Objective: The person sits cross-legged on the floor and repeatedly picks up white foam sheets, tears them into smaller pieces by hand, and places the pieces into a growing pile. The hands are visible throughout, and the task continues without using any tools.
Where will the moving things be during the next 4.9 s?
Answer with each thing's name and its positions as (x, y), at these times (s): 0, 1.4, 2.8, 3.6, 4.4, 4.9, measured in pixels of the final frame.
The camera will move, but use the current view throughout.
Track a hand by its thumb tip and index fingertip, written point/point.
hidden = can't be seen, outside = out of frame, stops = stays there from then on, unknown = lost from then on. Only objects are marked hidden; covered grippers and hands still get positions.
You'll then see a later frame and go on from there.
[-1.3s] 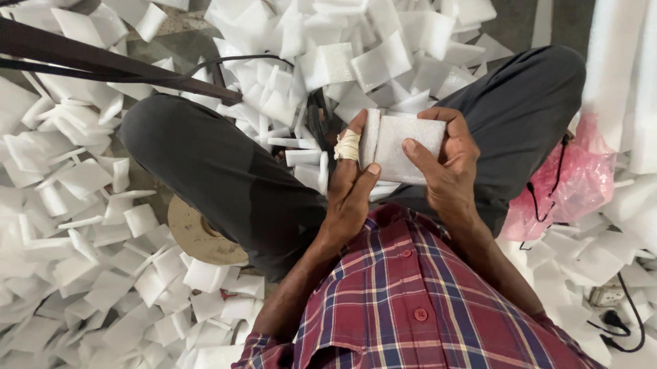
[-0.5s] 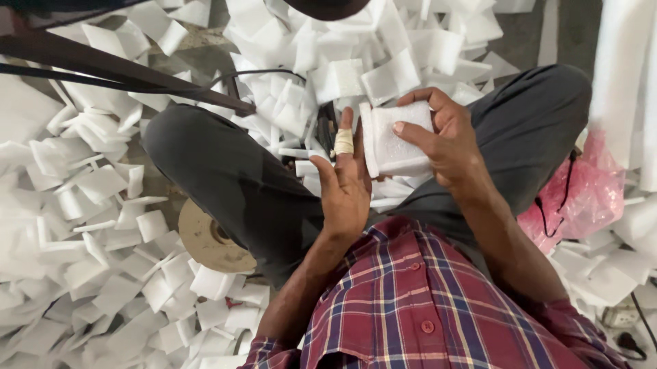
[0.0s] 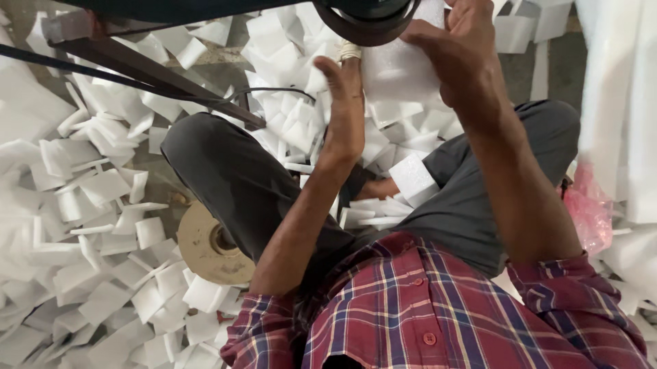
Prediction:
white foam corner piece: (402, 59) (395, 167) (395, 100) (399, 193) (406, 199) hidden
left hand: (316, 74)/(361, 53) (383, 192)/(364, 154) (364, 141)/(352, 119) (377, 201)/(373, 179) (377, 190)/(384, 180) (375, 180)/(382, 181)
right hand: (399, 33)/(405, 9) (411, 171)/(418, 138) (421, 131)/(409, 132) (434, 199)/(434, 178) (432, 192)/(439, 169) (495, 146)/(491, 121)

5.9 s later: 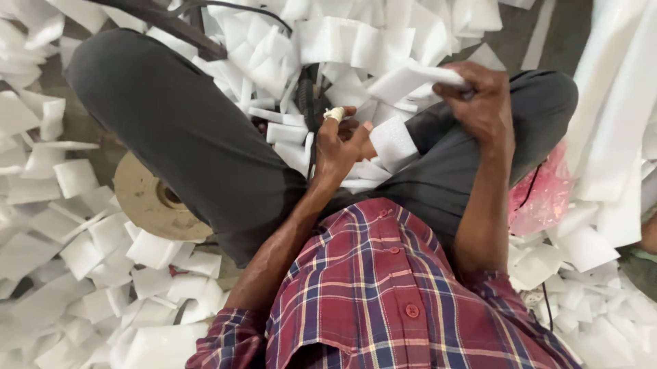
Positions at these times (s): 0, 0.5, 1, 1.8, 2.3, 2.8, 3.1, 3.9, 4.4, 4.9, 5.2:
folded white foam sheet: (416, 80) (393, 107) (404, 3) (385, 100) (399, 109) (392, 106) (371, 90) (347, 87) (342, 83) (330, 76) (347, 84)
left hand: (369, 125)/(356, 110) (362, 118)/(356, 85) (339, 10)/outside (369, 134)/(363, 94) (390, 147)/(368, 77) (390, 144)/(365, 75) (370, 126)/(337, 73) (354, 111)/(317, 79) (350, 108)/(312, 76) (342, 105)/(299, 72) (352, 114)/(317, 69)
right hand: (441, 87)/(443, 72) (418, 108)/(415, 100) outside (412, 104)/(398, 98) (421, 113)/(408, 108) (440, 105)/(427, 94) (455, 78)/(462, 71) (415, 55)/(410, 60) (390, 116)/(400, 81) (383, 103)/(395, 82) (414, 81)/(420, 66)

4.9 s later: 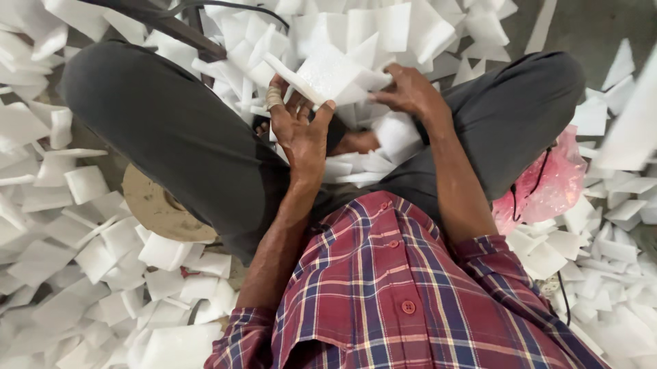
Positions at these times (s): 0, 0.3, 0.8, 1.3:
folded white foam sheet: (316, 76) (335, 82) (418, 57) (433, 72)
left hand: (331, 105)/(285, 73) (341, 113)/(303, 69) (343, 102)/(337, 92) (355, 122)/(348, 116)
right hand: (377, 98)/(388, 75) (404, 74)/(409, 58) (411, 83)/(436, 50) (442, 67)/(456, 44)

